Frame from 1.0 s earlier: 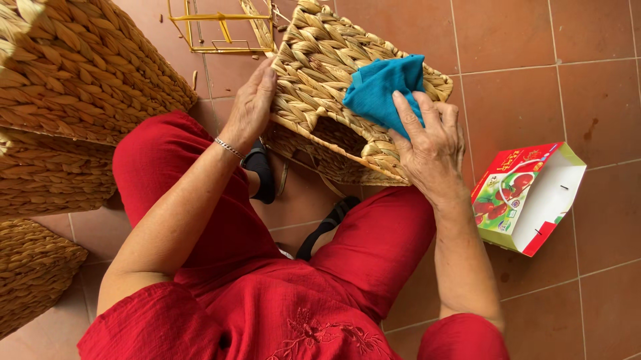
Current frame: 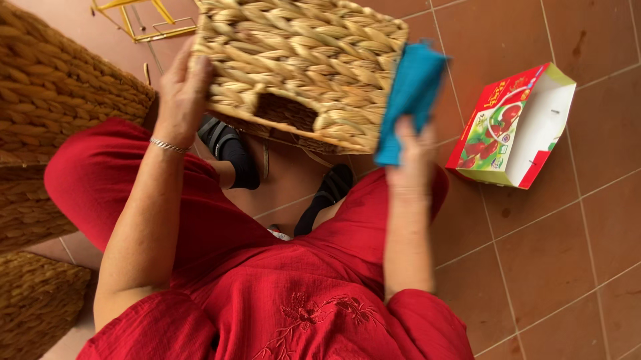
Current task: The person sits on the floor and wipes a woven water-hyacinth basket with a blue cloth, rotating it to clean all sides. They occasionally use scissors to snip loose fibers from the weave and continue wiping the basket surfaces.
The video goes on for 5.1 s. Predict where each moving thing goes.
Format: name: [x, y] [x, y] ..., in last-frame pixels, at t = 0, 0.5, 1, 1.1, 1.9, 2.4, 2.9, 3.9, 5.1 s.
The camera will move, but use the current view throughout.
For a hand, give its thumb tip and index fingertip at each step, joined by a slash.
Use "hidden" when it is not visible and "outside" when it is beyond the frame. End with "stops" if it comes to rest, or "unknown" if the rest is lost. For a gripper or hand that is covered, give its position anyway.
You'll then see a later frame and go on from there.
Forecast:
woven water-hyacinth basket with handle cutouts: [298, 75] [204, 58] [237, 52] [281, 49] [331, 126] [332, 130] [337, 127] [389, 116] [390, 116]
blue cloth: [411, 98] [330, 118] [383, 104] [425, 98] [346, 102] [443, 97] [275, 136] [421, 112] [332, 171]
left hand: [198, 55]/[202, 32] [55, 26]/[67, 14] [99, 18]/[98, 35] [145, 45]/[154, 50] [237, 132]/[247, 123] [236, 138]/[252, 134] [238, 140]/[253, 135] [318, 137]/[314, 128] [310, 152]/[297, 136]
right hand: [408, 120]/[418, 101] [331, 122]/[335, 111] [381, 105]/[385, 99] [419, 104]/[429, 95] [339, 138]/[340, 113] [435, 125]/[446, 97] [299, 166]/[282, 145] [421, 144]/[427, 121] [348, 195]/[342, 172]

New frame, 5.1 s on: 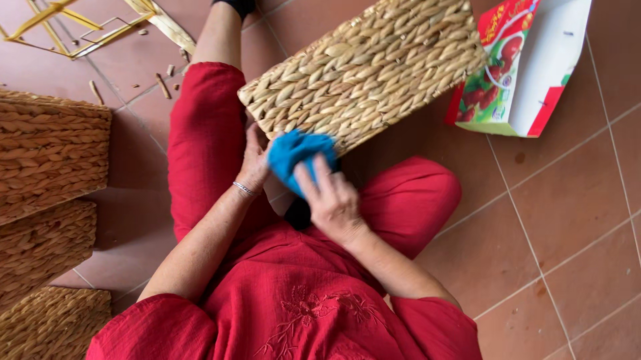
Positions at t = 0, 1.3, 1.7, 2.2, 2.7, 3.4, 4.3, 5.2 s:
woven water-hyacinth basket with handle cutouts: [363, 72] [349, 94] [356, 89] [360, 80] [353, 80] [342, 53] [323, 102] [310, 96]
blue cloth: [298, 157] [432, 57] [352, 43] [297, 142] [489, 40] [491, 27] [430, 8] [211, 135]
left hand: [280, 135]/[265, 117] [284, 151]/[269, 121] [301, 178]/[274, 127] [300, 180]/[282, 128] [297, 177]/[274, 128] [245, 119]/[262, 113] [225, 85]/[238, 68] [175, 84]/[201, 83]
right hand: [322, 180]/[309, 157] [415, 82]/[421, 55] [381, 73]/[370, 54] [320, 160]/[306, 141] [483, 61]/[508, 37] [489, 64]/[520, 16] [420, 62]/[435, 24] [237, 162]/[241, 137]

